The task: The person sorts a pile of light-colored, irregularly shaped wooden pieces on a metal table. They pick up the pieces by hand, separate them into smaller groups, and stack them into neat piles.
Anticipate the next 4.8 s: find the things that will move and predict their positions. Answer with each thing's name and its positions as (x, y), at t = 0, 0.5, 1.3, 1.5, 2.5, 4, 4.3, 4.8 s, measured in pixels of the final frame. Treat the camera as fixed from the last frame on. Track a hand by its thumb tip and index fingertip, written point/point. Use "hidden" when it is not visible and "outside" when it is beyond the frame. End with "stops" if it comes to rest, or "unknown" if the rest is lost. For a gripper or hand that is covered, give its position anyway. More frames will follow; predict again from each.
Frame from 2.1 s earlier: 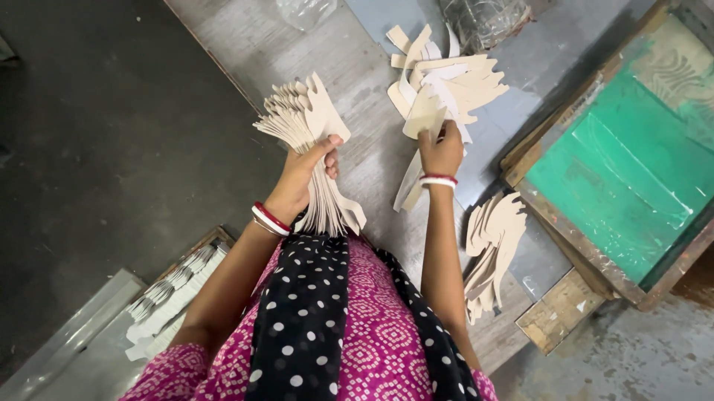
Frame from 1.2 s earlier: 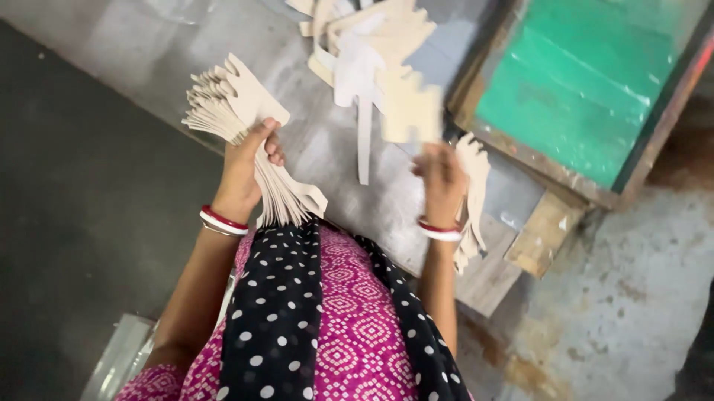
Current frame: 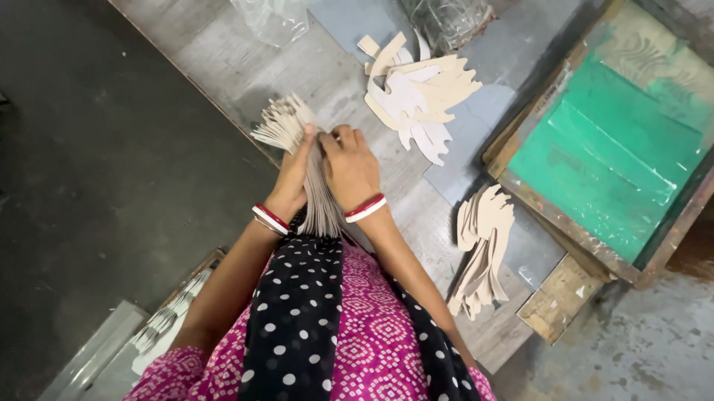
thick bundle of cream cut-out pieces: (301, 145) (251, 132) (273, 148) (284, 143) (241, 137) (266, 139) (265, 135) (282, 142)
white and cream long-tailed cut-out piece: (320, 150) (261, 114) hidden hidden hidden hidden hidden hidden
cream cut-out piece with curled tail: (382, 105) (379, 95) (296, 126) (300, 123) (252, 116) (283, 123) (281, 120) hidden
cream pronged cut-out piece: hidden hidden (412, 105) (412, 105) (415, 90) (342, 137) (336, 143) (289, 114)
left hand: (308, 129)/(321, 130) (269, 129)/(273, 129) (297, 153)/(309, 144) (313, 158)/(320, 142) (267, 139)/(271, 131) (296, 145)/(299, 140) (294, 144)/(298, 138) (307, 156)/(309, 139)
right hand: (329, 154)/(324, 135) (378, 96)/(389, 84) (325, 153)/(316, 144) (326, 161)/(318, 150) (380, 89)/(383, 72) (367, 158)/(364, 154) (357, 173)/(352, 163) (310, 166)/(301, 138)

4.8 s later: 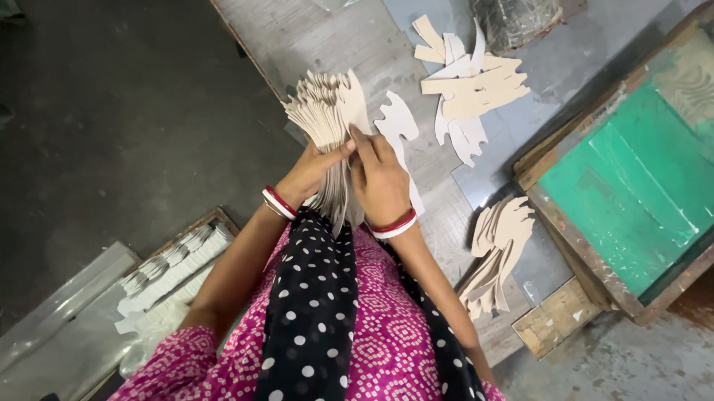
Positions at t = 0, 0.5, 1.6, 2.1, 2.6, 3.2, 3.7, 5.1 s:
thick bundle of cream cut-out pieces: (328, 127) (285, 94) (337, 120) (303, 122) (347, 120) (282, 95) (267, 116) (268, 118)
cream pronged cut-out piece: (354, 106) (296, 71) (373, 105) (328, 97) hidden hidden hidden hidden
white and cream pronged cut-out piece: (397, 118) (397, 118) (543, 231) (521, 219) stops
cream pronged cut-out piece: (467, 100) (467, 100) (467, 100) (470, 101) (362, 104) (295, 72) (277, 94) hidden
white and cream pronged cut-out piece: (447, 123) (447, 123) (447, 123) (447, 123) (447, 123) (447, 123) (459, 102) (286, 93)
white long-tailed cut-out piece: (470, 138) (470, 138) (470, 138) (470, 138) (470, 138) (470, 138) (470, 138) (474, 120)
left hand: (350, 144)/(353, 126) (300, 99)/(312, 102) (355, 135)/(359, 136) (331, 135)/(333, 131) (357, 130)/(359, 116) (304, 95)/(313, 91) (286, 115)/(297, 114) (296, 134)/(301, 124)
right hand: (357, 159)/(353, 128) (366, 192)/(364, 172) (508, 176)/(518, 173) (475, 106)/(482, 108) (378, 162)/(368, 134) (367, 195)/(343, 161) (448, 121)/(458, 116) (437, 84)/(447, 69)

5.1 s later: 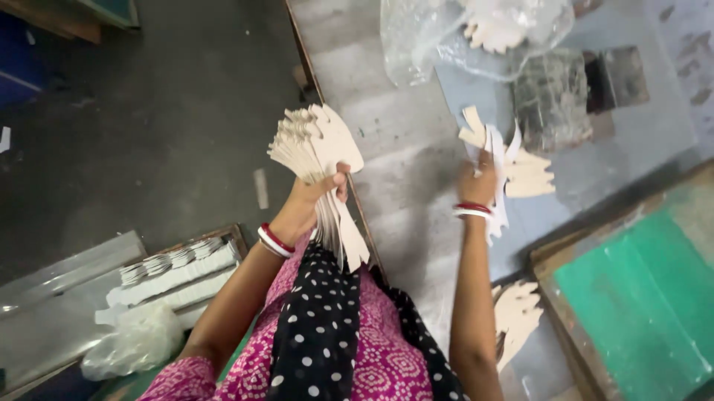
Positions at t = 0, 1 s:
thick bundle of cream cut-out pieces: (320, 158) (341, 157)
white and cream pronged cut-out piece: (340, 141) (361, 143)
white long-tailed cut-out piece: (496, 200) (452, 218)
left hand: (340, 177)/(346, 170) (361, 169)/(365, 165)
right hand: (469, 161)/(480, 150) (457, 226)/(449, 218)

